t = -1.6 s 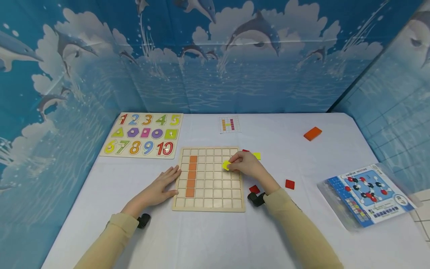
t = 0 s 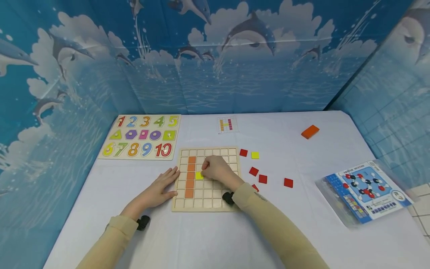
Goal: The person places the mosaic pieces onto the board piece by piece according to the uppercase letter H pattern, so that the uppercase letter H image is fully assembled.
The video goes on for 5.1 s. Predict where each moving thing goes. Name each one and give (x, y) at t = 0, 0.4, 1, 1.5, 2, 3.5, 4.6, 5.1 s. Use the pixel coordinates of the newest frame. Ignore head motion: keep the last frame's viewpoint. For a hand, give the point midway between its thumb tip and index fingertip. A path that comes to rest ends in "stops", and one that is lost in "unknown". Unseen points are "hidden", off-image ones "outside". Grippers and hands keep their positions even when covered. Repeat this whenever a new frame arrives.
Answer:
yellow square tile: (255, 155) (255, 155) (255, 156) (255, 156) (255, 155) (219, 169) (208, 174) (207, 175)
right hand: (209, 172) (227, 163) (261, 150) (263, 151) (261, 154) (225, 167) (215, 172) (215, 173)

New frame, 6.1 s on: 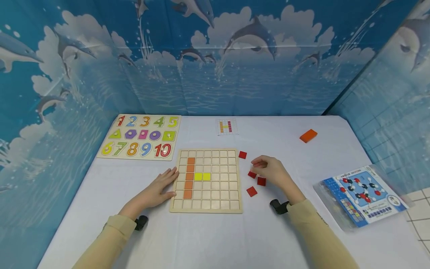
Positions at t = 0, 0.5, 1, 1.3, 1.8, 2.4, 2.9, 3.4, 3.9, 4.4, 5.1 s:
red square tile: (252, 174) (252, 174) (252, 173) (253, 172) (253, 172) (240, 166) (219, 159) (216, 160) stops
right hand: (258, 166) (260, 168) (259, 172) (259, 174) (259, 175) (247, 165) (225, 158) (222, 159) (223, 160) (239, 154) (252, 149)

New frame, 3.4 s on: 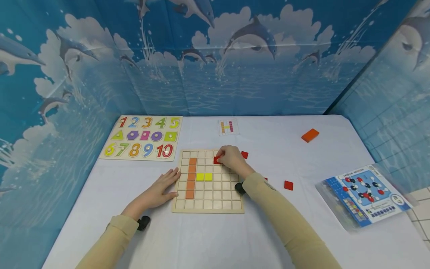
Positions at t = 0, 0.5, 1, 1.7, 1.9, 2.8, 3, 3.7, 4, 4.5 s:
red square tile: (245, 155) (245, 155) (244, 155) (243, 154) (243, 155) (245, 155) (246, 155) (240, 158) (227, 162) (218, 168)
right hand: (224, 159) (225, 160) (241, 154) (253, 149) (252, 150) (251, 155) (253, 156) (248, 157) (235, 160) (225, 166)

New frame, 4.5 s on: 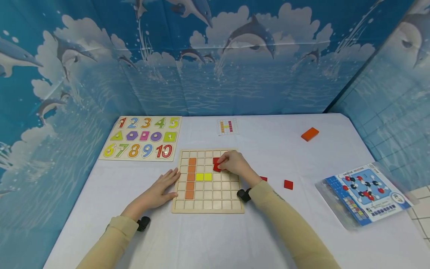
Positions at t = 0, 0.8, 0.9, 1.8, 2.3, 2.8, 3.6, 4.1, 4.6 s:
red square tile: (264, 179) (264, 179) (264, 179) (264, 179) (262, 180) (262, 179) (263, 179) (251, 175) (228, 172)
right hand: (225, 166) (225, 167) (225, 167) (258, 167) (267, 177) (268, 180) (270, 181) (261, 174) (237, 172)

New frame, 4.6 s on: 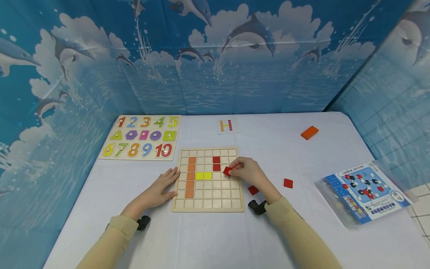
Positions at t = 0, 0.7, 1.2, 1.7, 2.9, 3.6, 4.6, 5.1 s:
red square tile: (228, 171) (217, 175) stops
right hand: (237, 171) (225, 173) (224, 174) (225, 175) (258, 184) (257, 188) (261, 192) (253, 187)

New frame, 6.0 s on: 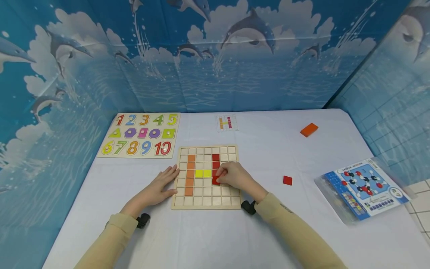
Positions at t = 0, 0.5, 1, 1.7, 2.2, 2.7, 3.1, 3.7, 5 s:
red square tile: (288, 180) (288, 180) (288, 180) (288, 180) (288, 179) (288, 178) (288, 179) (288, 180) (271, 177)
right hand: (224, 180) (224, 181) (224, 181) (236, 180) (268, 177) (289, 177) (291, 177) (292, 182) (279, 178)

